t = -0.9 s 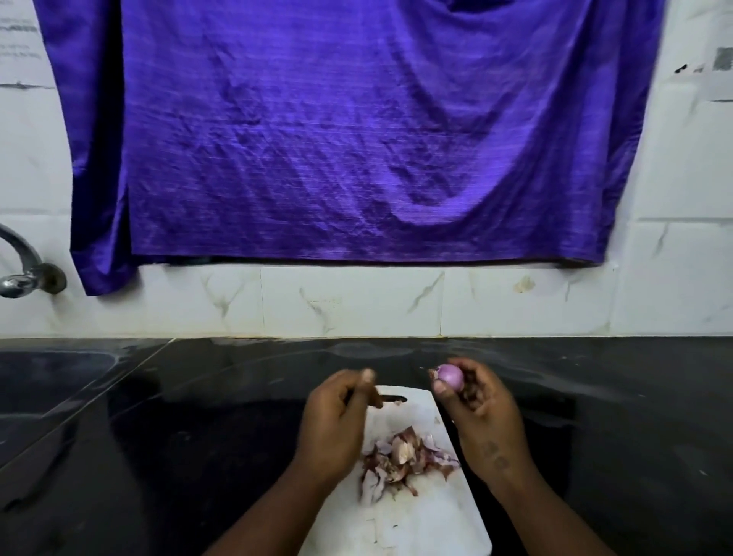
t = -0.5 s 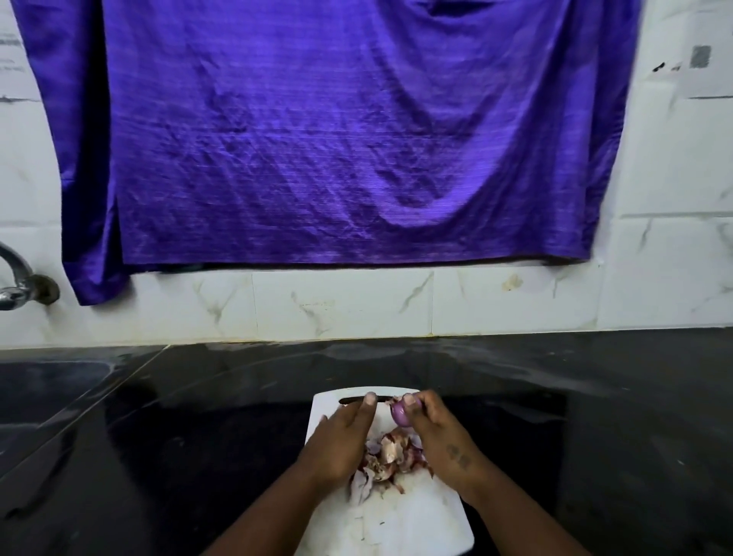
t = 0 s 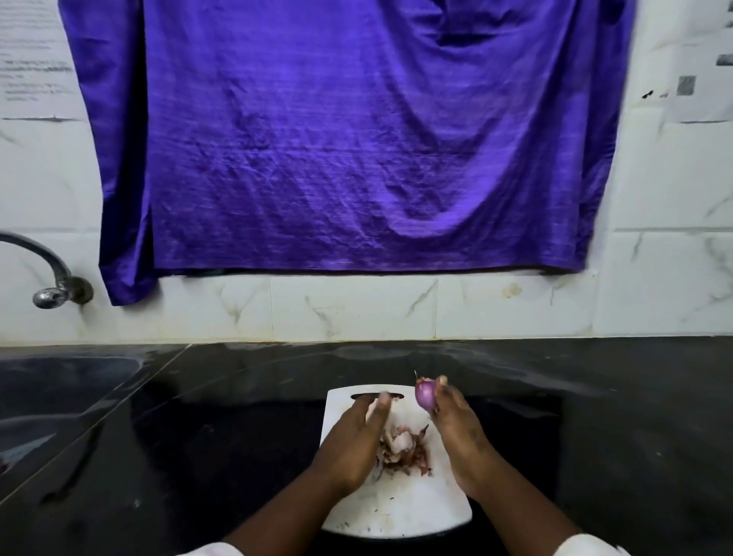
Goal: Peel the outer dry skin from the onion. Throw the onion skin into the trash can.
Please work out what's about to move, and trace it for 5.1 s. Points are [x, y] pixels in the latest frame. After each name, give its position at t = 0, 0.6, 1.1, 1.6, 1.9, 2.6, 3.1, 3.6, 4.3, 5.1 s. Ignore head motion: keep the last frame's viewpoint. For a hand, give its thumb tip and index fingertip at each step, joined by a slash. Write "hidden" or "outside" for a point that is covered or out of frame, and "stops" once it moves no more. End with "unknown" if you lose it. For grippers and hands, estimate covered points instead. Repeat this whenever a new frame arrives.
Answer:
small purple onion: [426, 394] [413, 396] [421, 398] [437, 406] [439, 402] outside outside outside [239, 554] [399, 422]
pile of dry onion skins: [402, 449] [410, 444] hidden hidden hidden outside outside outside hidden hidden
left hand: [387, 391]/[391, 394] [433, 468]/[401, 400] [415, 452]/[417, 427] [421, 448]/[415, 404] [417, 428]/[410, 427] outside outside outside outside [359, 390]/[394, 407]
right hand: [437, 376]/[421, 386] [427, 379]/[397, 397] [435, 380]/[405, 396] [457, 396]/[415, 409] [459, 395]/[413, 403] outside outside outside [261, 520]/[222, 523] [410, 402]/[387, 413]

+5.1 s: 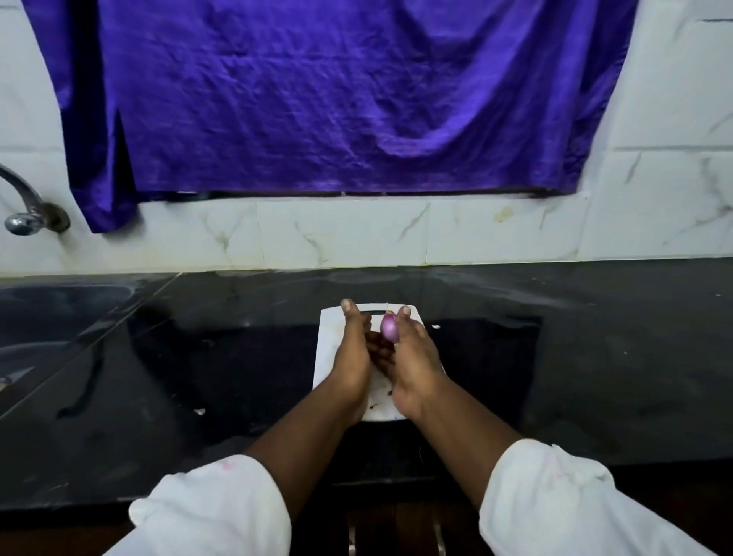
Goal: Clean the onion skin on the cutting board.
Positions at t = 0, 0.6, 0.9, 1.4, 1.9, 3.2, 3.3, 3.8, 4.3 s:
small purple onion: [391, 328] [431, 313] [424, 312] [398, 352] [90, 450] [70, 540] [182, 449] [380, 323] [378, 335]
left hand: [352, 297]/[385, 317] [395, 361]/[398, 340] [379, 399]/[391, 392] [356, 399]/[365, 392] [29, 541]/[10, 536] outside/[46, 542] [182, 482]/[166, 444] [371, 325]/[373, 320] [370, 334]/[369, 334]
right hand: [400, 309]/[379, 321] [446, 299]/[427, 304] [439, 298]/[423, 303] [410, 328]/[381, 345] [126, 417]/[52, 447] [65, 523]/[79, 522] [176, 444]/[183, 433] [376, 310]/[381, 323] [382, 331]/[379, 339]

